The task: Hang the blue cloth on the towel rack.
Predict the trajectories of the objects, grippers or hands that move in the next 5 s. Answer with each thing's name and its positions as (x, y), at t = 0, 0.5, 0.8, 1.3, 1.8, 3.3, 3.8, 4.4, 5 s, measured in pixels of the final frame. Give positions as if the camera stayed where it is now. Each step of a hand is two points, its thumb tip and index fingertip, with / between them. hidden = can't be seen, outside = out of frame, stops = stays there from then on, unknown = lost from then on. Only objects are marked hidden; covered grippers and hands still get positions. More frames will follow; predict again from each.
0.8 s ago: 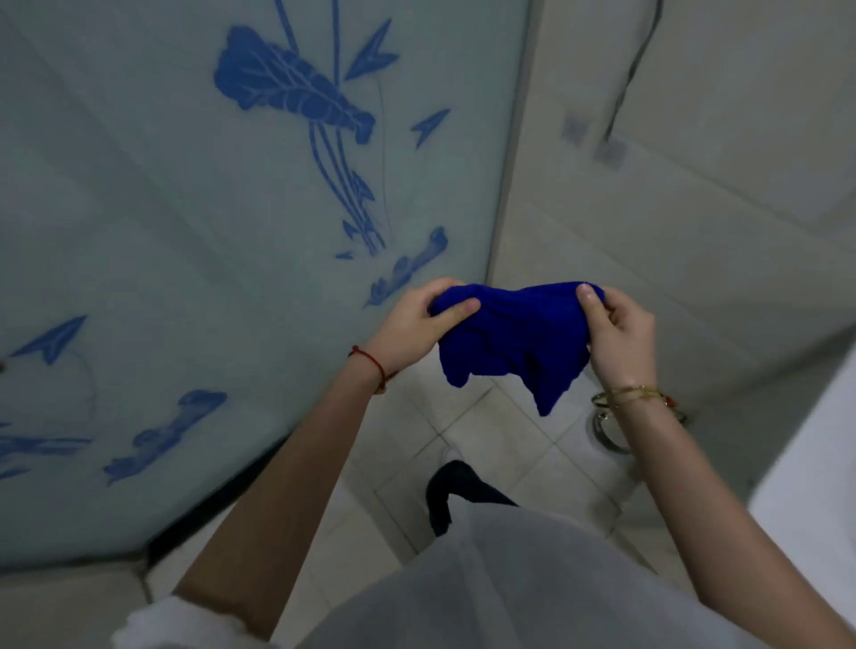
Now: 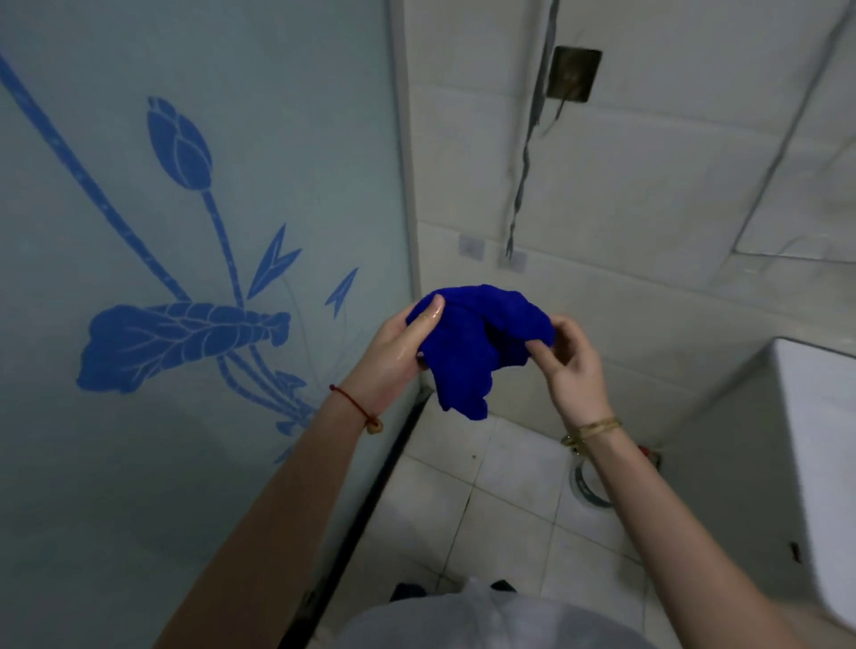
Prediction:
blue cloth: (475, 337) (502, 357) (529, 387) (538, 360) (566, 338) (826, 27) outside hidden hidden
left hand: (443, 301)/(464, 303) (483, 318)/(475, 287) (506, 330)/(520, 313) (499, 308)/(491, 301) (500, 243)/(474, 240) outside unknown
right hand: (528, 339)/(528, 325) (516, 302)/(486, 280) (546, 291)/(520, 285) (651, 280)/(654, 276) (748, 250)/(778, 253) outside unknown

